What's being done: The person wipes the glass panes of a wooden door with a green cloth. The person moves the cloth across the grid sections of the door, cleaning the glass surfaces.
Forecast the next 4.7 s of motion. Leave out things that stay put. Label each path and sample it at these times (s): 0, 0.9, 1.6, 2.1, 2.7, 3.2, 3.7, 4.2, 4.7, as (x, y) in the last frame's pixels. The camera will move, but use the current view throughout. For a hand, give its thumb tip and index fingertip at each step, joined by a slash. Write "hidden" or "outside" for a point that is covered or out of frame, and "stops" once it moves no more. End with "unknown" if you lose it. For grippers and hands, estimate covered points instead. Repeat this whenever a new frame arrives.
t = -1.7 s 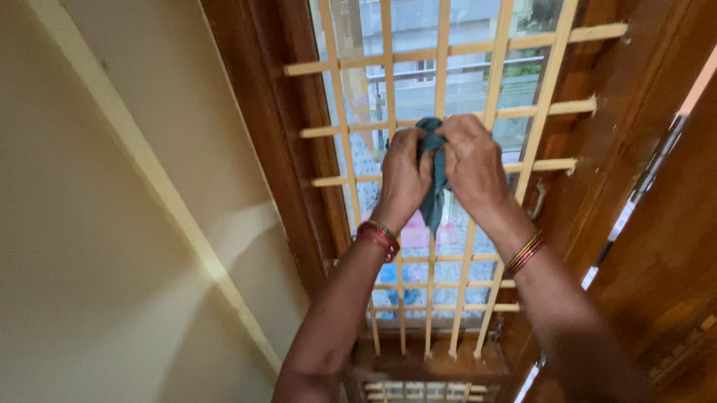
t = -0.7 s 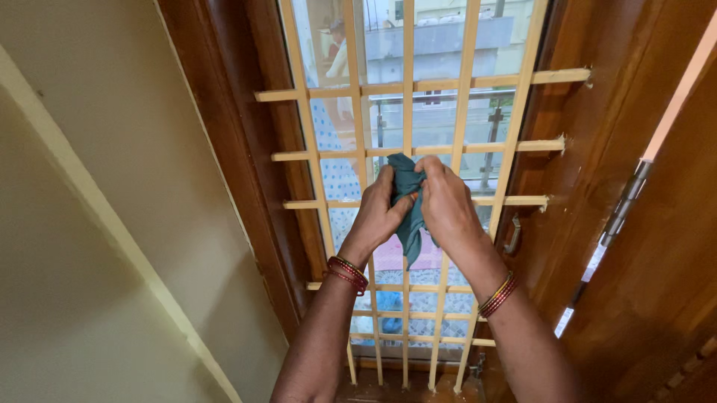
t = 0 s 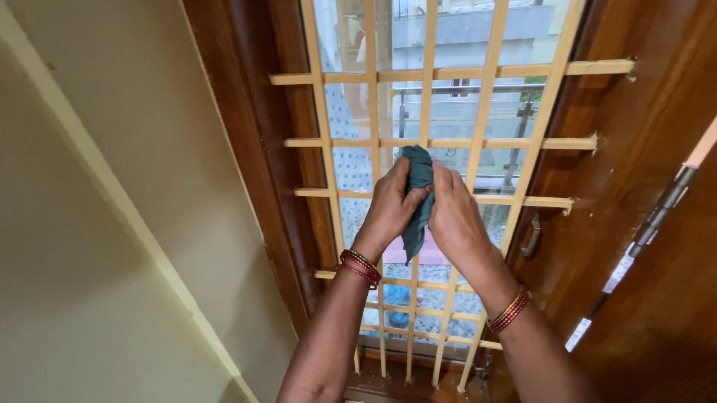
green cloth: (417, 193) (482, 147) (474, 157) (454, 171) (429, 164) (430, 172) (445, 176) (515, 198) (487, 168)
left hand: (428, 186)/(417, 169) (473, 161)/(475, 146) (469, 175)/(472, 151) (457, 200)/(447, 176) (446, 205)/(439, 178) (448, 210)/(440, 189) (458, 219)/(448, 186) (480, 205)/(483, 174) (486, 203)/(478, 166)
right hand: (443, 196)/(435, 158) (505, 163)/(506, 134) (509, 164)/(497, 145) (486, 159)/(476, 136) (444, 150)/(445, 140) (449, 151)/(447, 146) (461, 180)/(459, 137) (562, 153)/(562, 151) (498, 175)/(506, 140)

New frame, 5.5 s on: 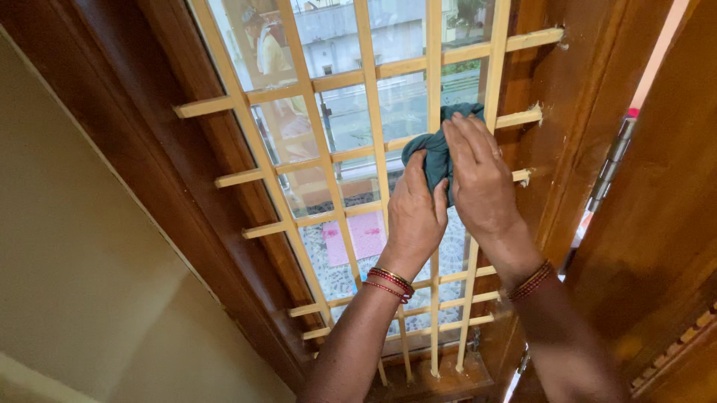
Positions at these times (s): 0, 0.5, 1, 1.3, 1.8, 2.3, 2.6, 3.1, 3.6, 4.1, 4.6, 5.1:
green cloth: (437, 153) (429, 158) (432, 160) (428, 157) (459, 158) (488, 129) (487, 128) (485, 134) (487, 143) (478, 134) (500, 172) (494, 193)
left hand: (441, 183)/(421, 151) (441, 182)/(420, 148) (438, 181)/(415, 148) (435, 175)/(416, 149) (452, 198)/(455, 182) (488, 172)/(468, 138) (488, 165)/(470, 129) (487, 171)/(468, 135) (480, 181)/(467, 146) (487, 174)/(467, 145) (486, 202)/(484, 173) (522, 242)/(490, 206)
right hand: (459, 158)/(450, 119) (454, 143)/(446, 119) (452, 135)/(444, 128) (450, 148)/(438, 122) (488, 180)/(465, 138) (508, 129)/(503, 112) (514, 123)/(504, 107) (507, 124)/(499, 118) (515, 163)/(509, 115) (495, 146)/(484, 123) (523, 188)/(514, 162) (503, 185)/(497, 169)

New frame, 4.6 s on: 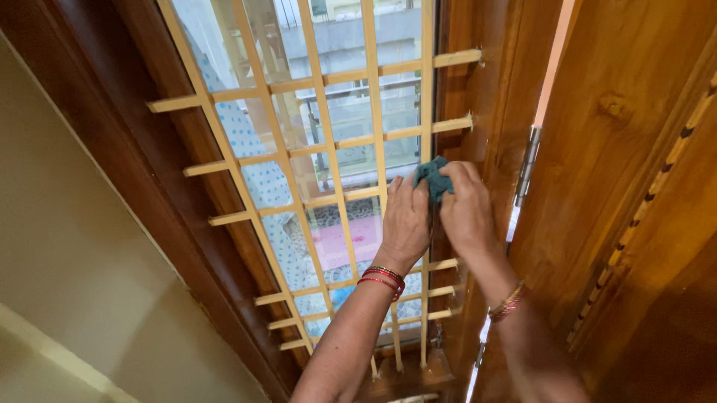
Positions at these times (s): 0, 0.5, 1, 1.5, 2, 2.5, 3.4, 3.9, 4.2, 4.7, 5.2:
green cloth: (435, 178) (435, 197) (441, 188) (428, 213) (411, 207) (379, 214) (358, 219) (347, 220) (350, 224) (335, 238) (306, 230)
left hand: (427, 204)/(422, 179) (457, 238)/(431, 208) (450, 244)/(438, 212) (425, 231)/(414, 205) (409, 228)/(387, 202) (387, 225)/(362, 199) (350, 245)/(338, 226) (351, 232)/(331, 215) (352, 247)/(337, 227) (329, 257)/(315, 241) (305, 245)/(291, 232)
right hand: (453, 191)/(445, 170) (442, 190)/(438, 177) (444, 197)/(439, 170) (443, 191)/(431, 181) (424, 197)/(420, 175) (391, 203)/(389, 182) (364, 230)/(355, 194) (359, 214)/(353, 190) (355, 215)/(352, 194) (348, 239)/(333, 220) (312, 244)/(312, 209)

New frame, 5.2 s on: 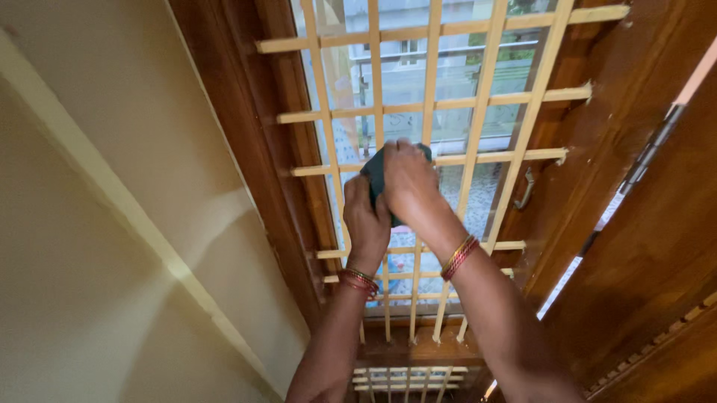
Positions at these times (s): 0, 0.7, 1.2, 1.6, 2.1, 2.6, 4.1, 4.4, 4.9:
green cloth: (384, 176) (384, 177) (385, 183) (382, 176) (381, 168) (321, 160) (371, 177) (374, 177) (425, 148)
left hand: (383, 191)/(370, 176) (391, 196)/(381, 194) (369, 194)/(365, 171) (373, 191)/(371, 170) (370, 182)/(370, 160) (305, 164)/(300, 142) (356, 172)/(360, 152) (359, 170)/(361, 146) (406, 149)/(413, 122)
right hand: (387, 192)/(393, 156) (391, 185)/(388, 155) (407, 182)/(396, 152) (395, 175)/(376, 156) (393, 161)/(376, 147) (335, 153)/(314, 131) (384, 156)/(367, 139) (391, 153)/(370, 131) (442, 139)/(432, 115)

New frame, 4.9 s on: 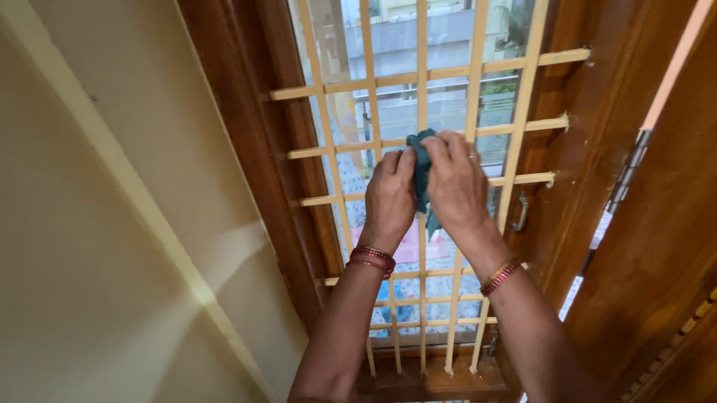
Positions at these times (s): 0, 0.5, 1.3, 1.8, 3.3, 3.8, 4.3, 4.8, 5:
green cloth: (422, 171) (425, 169) (474, 164) (472, 171) (548, 150) (530, 146) (526, 146) (530, 146) (529, 163)
left hand: (406, 173)/(411, 148) (410, 170)/(414, 152) (462, 173)/(467, 158) (457, 181)/(460, 170) (519, 193)/(524, 175) (513, 187)/(522, 154) (512, 182)/(519, 162) (513, 184)/(525, 156) (519, 181)/(530, 153)
right hand: (437, 162)/(428, 141) (443, 161)/(431, 145) (488, 158)/(476, 139) (490, 168)/(477, 147) (573, 143)/(561, 118) (548, 121)/(538, 101) (549, 124)/(534, 102) (554, 142)/(545, 109) (539, 176)/(538, 145)

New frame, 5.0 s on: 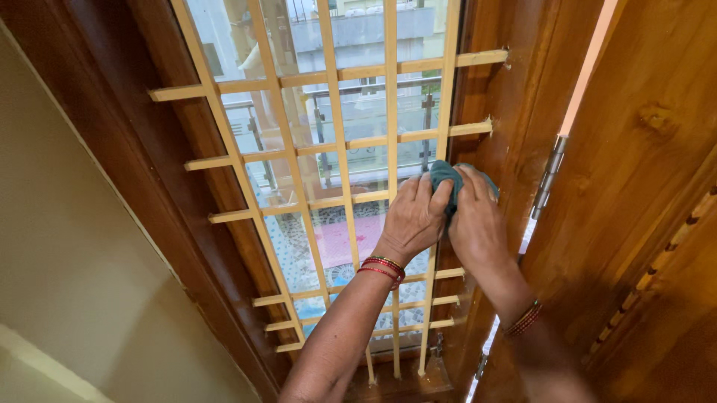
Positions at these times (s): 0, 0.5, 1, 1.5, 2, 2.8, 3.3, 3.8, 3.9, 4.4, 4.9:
green cloth: (450, 186) (455, 194) (451, 203) (445, 237) (439, 231) (395, 226) (401, 252) (400, 277) (400, 280) (403, 244) (385, 285)
left hand: (444, 203)/(449, 176) (445, 203)/(448, 174) (433, 215)/(441, 197) (430, 250)/(441, 232) (426, 230)/(434, 210) (376, 226)/(371, 211) (384, 248)/(391, 235) (391, 286)/(393, 260) (389, 286)/(392, 262) (393, 246)/(394, 227) (367, 289)/(371, 265)
right hand: (460, 198)/(456, 167) (448, 212)/(453, 179) (459, 220)/(450, 180) (458, 241)/(448, 225) (451, 224)/(445, 204) (406, 226)/(414, 210) (407, 245)/(404, 236) (405, 274)/(406, 265) (406, 275)/(407, 266) (408, 239)/(411, 233) (389, 268)/(389, 264)

